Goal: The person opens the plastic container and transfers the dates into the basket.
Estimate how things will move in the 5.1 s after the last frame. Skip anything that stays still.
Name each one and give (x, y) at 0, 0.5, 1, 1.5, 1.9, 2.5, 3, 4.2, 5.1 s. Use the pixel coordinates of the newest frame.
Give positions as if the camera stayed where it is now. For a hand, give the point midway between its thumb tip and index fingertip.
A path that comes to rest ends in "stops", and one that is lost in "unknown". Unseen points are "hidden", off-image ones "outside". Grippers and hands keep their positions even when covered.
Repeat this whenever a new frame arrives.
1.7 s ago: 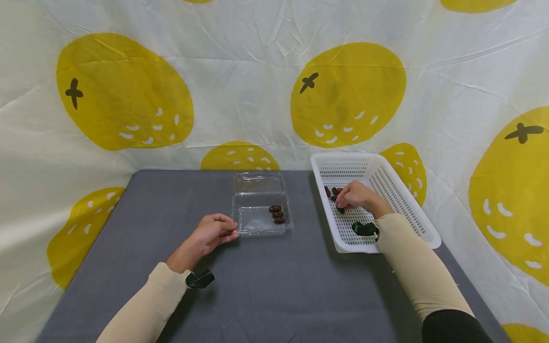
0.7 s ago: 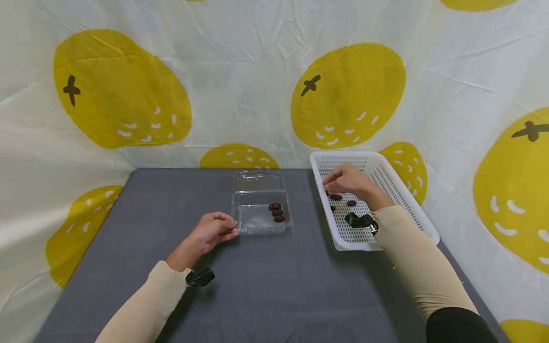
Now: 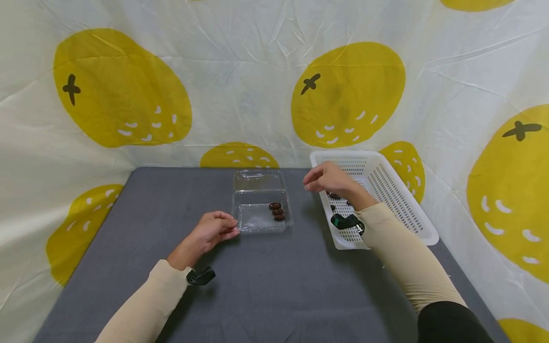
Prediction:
dark brown date: (278, 212) (278, 212) (278, 212) (276, 213) (274, 212) (272, 209) (274, 203) (316, 191) (339, 197)
right hand: (310, 187) (286, 203) (279, 209) (278, 210) (280, 211) (276, 209) (277, 201) (322, 191) (346, 195)

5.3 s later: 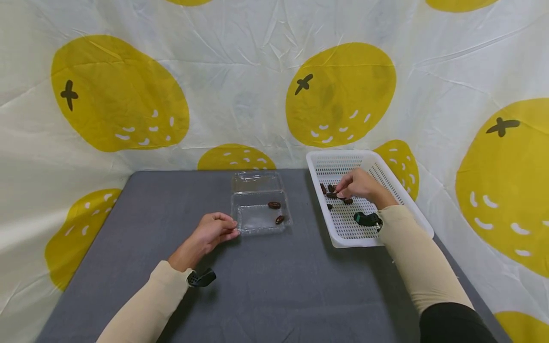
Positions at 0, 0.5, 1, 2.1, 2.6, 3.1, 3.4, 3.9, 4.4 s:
dark brown date: (337, 196) (340, 202) (334, 208) stops
right hand: (344, 194) (344, 200) (344, 199) (296, 174) (277, 192) (275, 199) (275, 200) (280, 204) (280, 205)

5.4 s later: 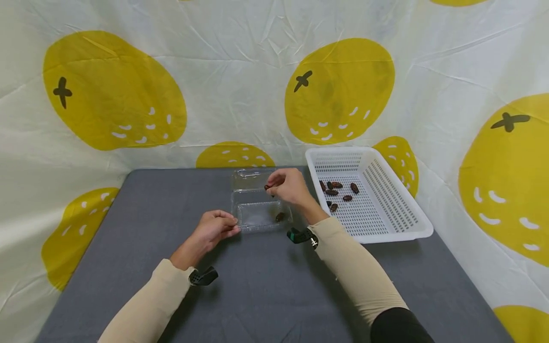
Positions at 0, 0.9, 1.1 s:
dark brown date: (268, 187) (308, 175) (315, 175)
right hand: (272, 188) (313, 177) (321, 176)

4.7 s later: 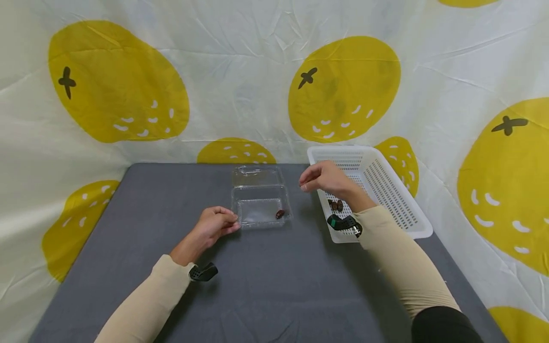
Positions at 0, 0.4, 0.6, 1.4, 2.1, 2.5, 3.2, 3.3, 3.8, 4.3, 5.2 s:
dark brown date: (280, 214) (280, 214) (280, 214) (280, 214) (279, 214) (271, 213) (270, 199) (273, 196) (295, 190) (321, 187) (353, 192)
right hand: (306, 187) (287, 197) (284, 201) (282, 209) (285, 213) (276, 213) (275, 201) (278, 198) (301, 192) (326, 189) (357, 193)

